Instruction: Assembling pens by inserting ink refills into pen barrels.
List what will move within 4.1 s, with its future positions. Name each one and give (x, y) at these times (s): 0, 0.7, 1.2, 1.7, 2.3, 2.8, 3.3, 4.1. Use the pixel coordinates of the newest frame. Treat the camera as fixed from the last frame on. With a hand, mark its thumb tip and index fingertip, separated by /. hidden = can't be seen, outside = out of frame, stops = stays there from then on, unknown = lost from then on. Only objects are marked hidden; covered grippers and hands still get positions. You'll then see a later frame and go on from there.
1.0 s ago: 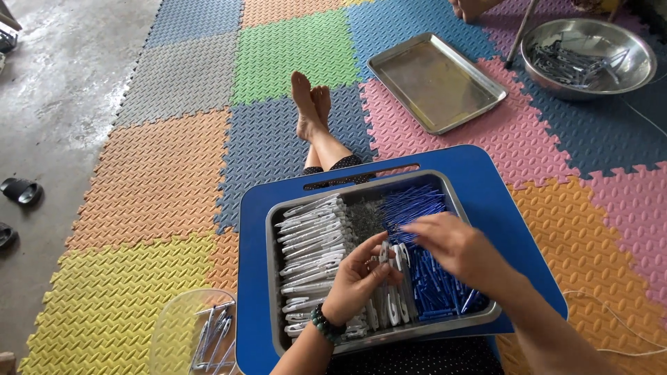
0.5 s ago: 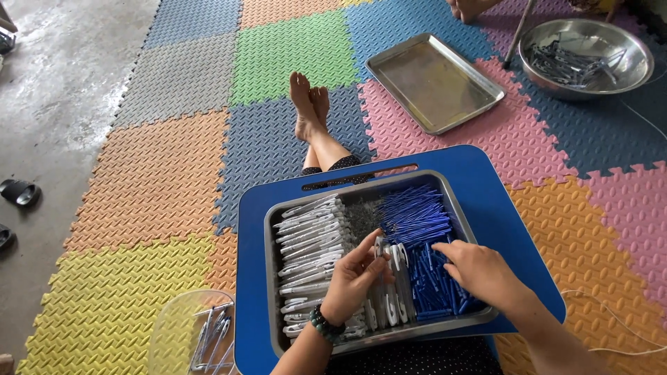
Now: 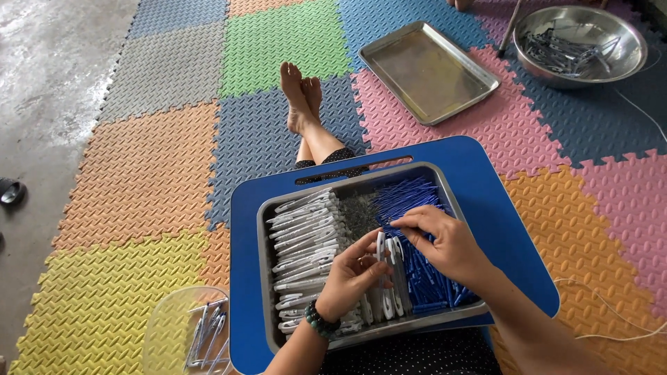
left hand: (385, 269)/(381, 230) (385, 272)/(384, 236) (384, 269)/(387, 238) (383, 269)/(386, 241) (381, 267)/(384, 247) stops
right hand: (407, 237)/(395, 224) (398, 228)/(390, 204) (390, 224)/(384, 205) (390, 219)/(384, 207) (391, 219)/(386, 211) (389, 214)/(380, 210) (388, 218)/(379, 221) (391, 230)/(389, 229)

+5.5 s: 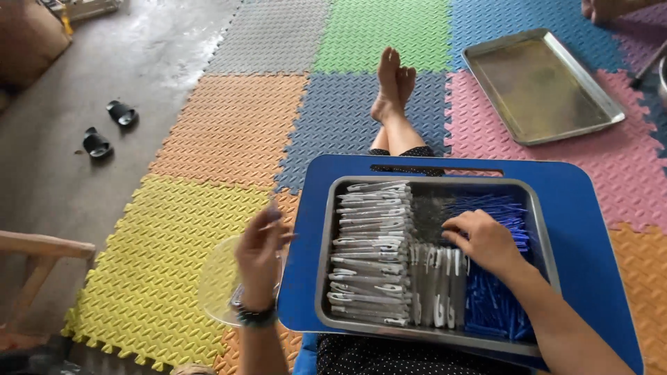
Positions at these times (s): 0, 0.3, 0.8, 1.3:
white pen barrel: (273, 219) (227, 270) hidden hidden
left hand: (279, 230)/(273, 212) (230, 278)/(222, 269) (362, 239)/(365, 224) (436, 257)/(434, 250)
right hand: (446, 234)/(446, 228) (442, 233)/(439, 226) (440, 233)/(444, 231) (453, 224)/(449, 214)

